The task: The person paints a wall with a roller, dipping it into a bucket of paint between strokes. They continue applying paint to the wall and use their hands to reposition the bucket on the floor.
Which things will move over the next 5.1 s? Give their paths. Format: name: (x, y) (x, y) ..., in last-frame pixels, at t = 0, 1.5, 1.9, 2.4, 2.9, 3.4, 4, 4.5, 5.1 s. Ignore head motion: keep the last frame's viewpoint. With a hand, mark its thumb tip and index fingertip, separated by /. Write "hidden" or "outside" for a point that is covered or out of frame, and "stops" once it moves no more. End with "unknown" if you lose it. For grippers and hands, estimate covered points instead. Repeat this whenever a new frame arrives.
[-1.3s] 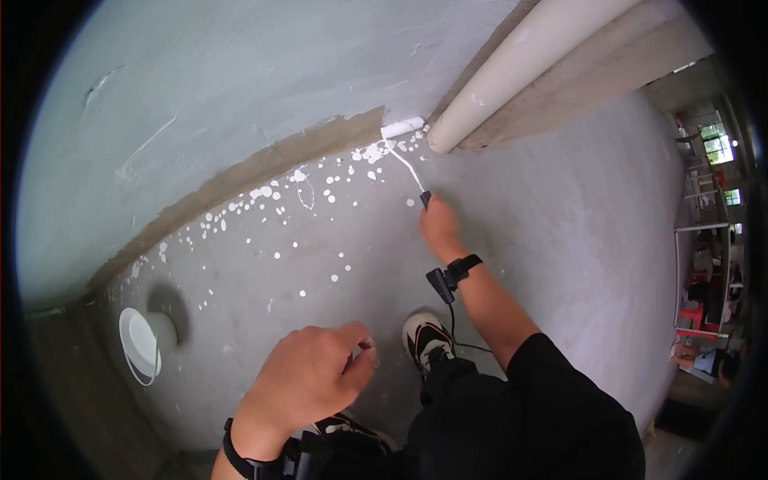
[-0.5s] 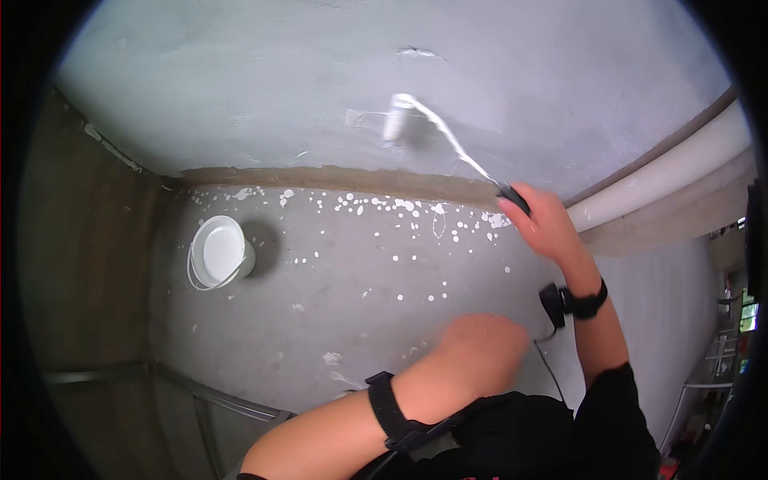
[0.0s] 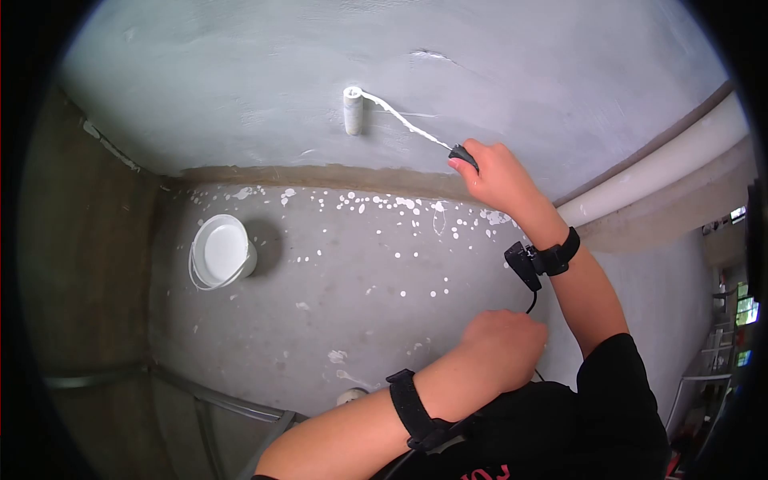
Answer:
small paint roller with dark handle: (406, 124) (399, 151) (436, 159) (525, 189) (417, 189) (476, 199) (552, 227) (526, 231) (535, 224)
left hand: (518, 354)/(509, 355) (517, 333)/(504, 333) (515, 339)/(505, 337) (513, 337)/(501, 335) (511, 334)/(499, 332) (511, 324)/(501, 324) (494, 322)/(488, 323) (532, 257)/(520, 271) (547, 251)/(541, 259)
right hand: (454, 162)/(473, 166) (442, 189)/(456, 190) (473, 200)/(484, 203) (545, 238)/(552, 242) (450, 219)/(459, 217) (502, 233)/(510, 234) (555, 260)/(559, 267) (530, 252)/(523, 263) (537, 244)/(529, 259)

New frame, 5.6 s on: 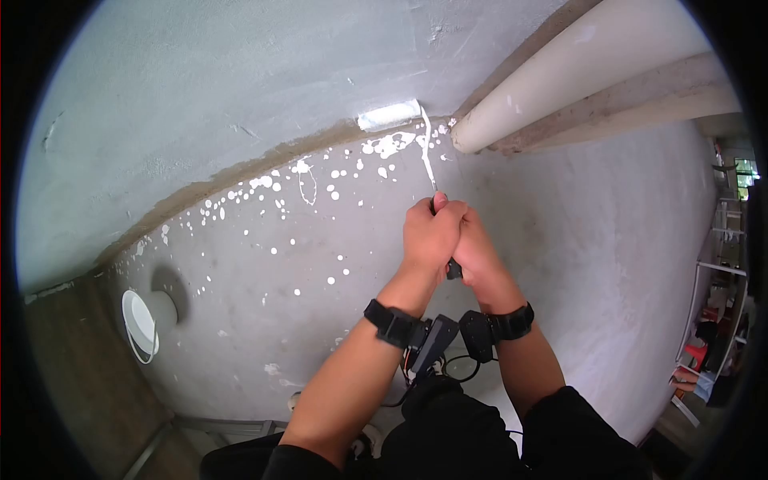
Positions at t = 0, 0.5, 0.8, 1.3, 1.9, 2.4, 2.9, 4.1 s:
small paint roller with dark handle: (426, 154) (395, 180) (372, 174) (381, 164) (374, 170) (373, 177) (294, 236) (283, 191)
left hand: (458, 201)/(453, 212) (423, 219)/(421, 229) (400, 202)/(400, 212) (411, 208)/(408, 217) (396, 196)/(395, 206) (396, 215)/(392, 220) (354, 281)/(361, 275) (314, 229)/(335, 235)
right hand: (441, 191)/(430, 220) (407, 208)/(395, 231) (382, 195)/(375, 218) (394, 199)/(385, 217) (381, 190)/(374, 211) (379, 208)/(369, 225) (358, 306)/(358, 282) (315, 253)/(313, 256)

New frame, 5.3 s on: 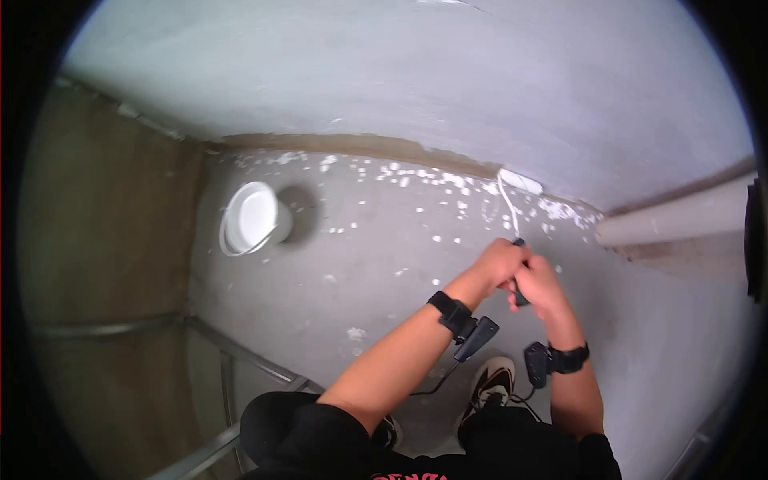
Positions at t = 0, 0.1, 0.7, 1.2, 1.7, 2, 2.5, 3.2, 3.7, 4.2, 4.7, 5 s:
small paint roller with dark handle: (511, 209) (491, 205) (245, 151) (214, 178) (267, 142) (348, 156) (246, 122) (363, 181) (471, 196) (462, 191) (368, 178) (245, 180)
left hand: (528, 252)/(526, 268) (516, 249)/(517, 266) (324, 227)/(325, 257) (250, 218)/(264, 219) (293, 168)/(292, 191) (372, 201)/(366, 228) (274, 151)/(277, 180) (359, 237)/(349, 267) (447, 233)/(423, 246) (444, 224)/(421, 237) (356, 222)/(341, 239) (252, 233)/(258, 252)
right hand: (508, 262)/(505, 273) (493, 277)/(493, 281) (292, 190)/(303, 178) (211, 245)/(249, 225) (202, 254)/(211, 239) (218, 253)/(213, 243) (152, 268)/(153, 275) (152, 293)/(153, 292) (131, 286)/(138, 290) (159, 294)/(163, 292) (151, 297)/(155, 291) (146, 296)/(146, 293)

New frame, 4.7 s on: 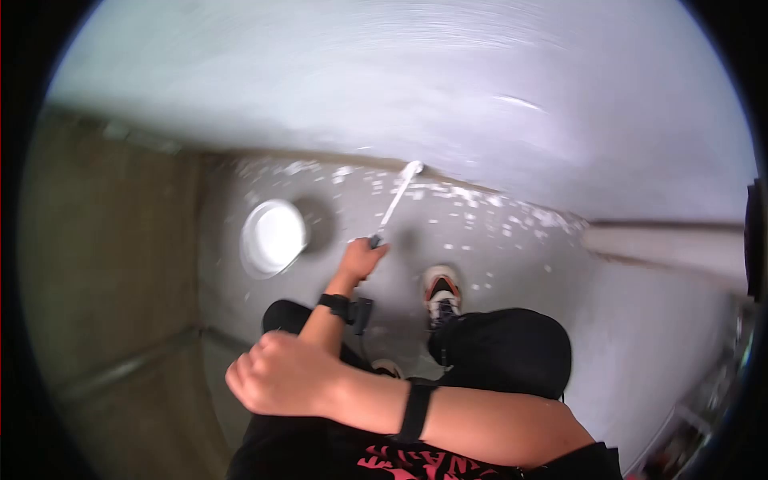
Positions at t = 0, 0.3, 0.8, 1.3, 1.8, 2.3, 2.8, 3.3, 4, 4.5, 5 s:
small paint roller with dark handle: (395, 203) (285, 218) (276, 252) (275, 252) (273, 255) (254, 261) (238, 266) (238, 266) (265, 260) (278, 244) (243, 249)
left hand: (388, 245)/(372, 259) (305, 274)/(310, 289) (286, 273)/(293, 290) (281, 271)/(288, 288) (275, 274)/(290, 290) (266, 291)/(282, 304) (265, 297)/(274, 318) (272, 305)/(283, 312) (292, 274)/(307, 274) (276, 256)/(288, 260) (193, 371)/(209, 372)
right hand: (255, 376)/(262, 372) (240, 372)/(244, 372) (241, 379)/(239, 375) (246, 363)/(246, 364) (245, 362)/(246, 363) (253, 343)/(256, 344) (263, 343)/(267, 344) (277, 340)/(265, 325) (320, 299)/(314, 275) (325, 268)/(334, 267) (281, 253)/(303, 250)

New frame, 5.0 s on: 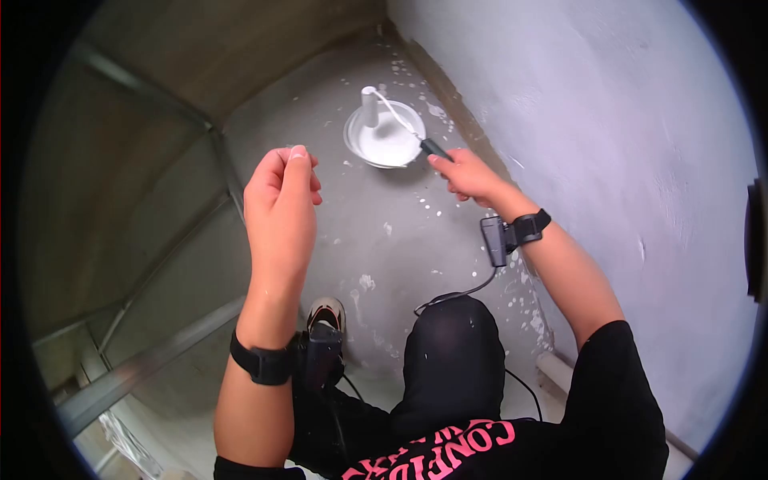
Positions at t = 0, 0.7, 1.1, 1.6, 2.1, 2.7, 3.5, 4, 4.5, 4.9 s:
small paint roller with dark handle: (401, 120) (415, 131) (424, 134) (420, 142) (394, 128) (422, 137) (372, 171) (363, 177) stops
white paint bucket: (386, 133) (386, 133) (386, 133) (386, 133) (386, 133) (389, 135) (336, 169) stops
left hand: (300, 146)/(315, 169) (434, 187)/(414, 194) (499, 268)/(497, 260) (484, 306)/(488, 294) (381, 161)/(374, 156) (358, 127)/(357, 136) (307, 153)/(308, 164) (293, 171)/(293, 182) stops
right hand: (431, 158)/(440, 174) (442, 192)/(438, 206) (449, 186)/(453, 210) (441, 187)/(450, 211) (428, 190)/(439, 212) (433, 184)/(443, 208) (396, 217)/(409, 236) (386, 223)/(402, 237) stops

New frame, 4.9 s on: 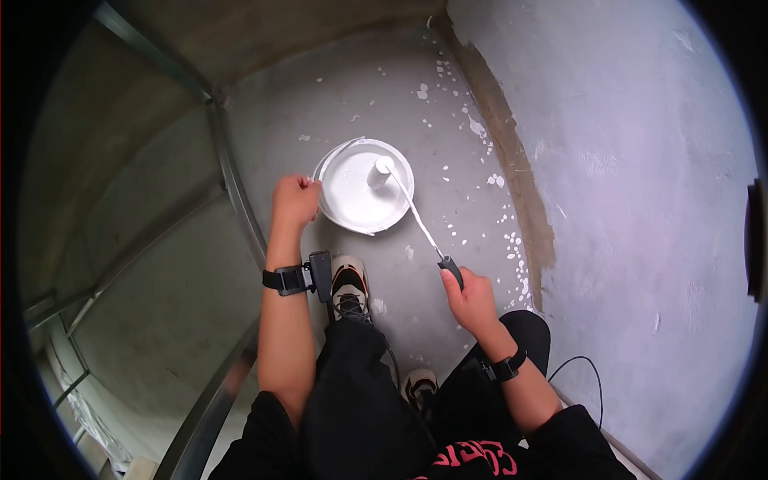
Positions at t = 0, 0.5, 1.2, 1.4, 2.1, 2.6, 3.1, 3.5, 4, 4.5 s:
small paint roller with dark handle: (415, 212) (418, 209) (459, 201) (468, 199) (435, 208) (484, 136) (466, 34) (447, 21) (450, 23) (464, 44)
left hand: (317, 179)/(315, 190) (319, 182)/(313, 194) (318, 182)/(313, 193) (318, 181)/(313, 193) (317, 180)/(311, 191) (319, 180)/(313, 194) (323, 173)/(316, 183) (317, 165)/(310, 171) stops
right hand: (442, 270)/(454, 284) (444, 269)/(455, 284) (476, 264)/(487, 283) (479, 268)/(487, 285) (467, 263)/(487, 272) (501, 216)/(489, 233) (483, 68)/(491, 83) (454, 46)/(463, 57) (456, 51)/(471, 58) (469, 73)/(484, 80)

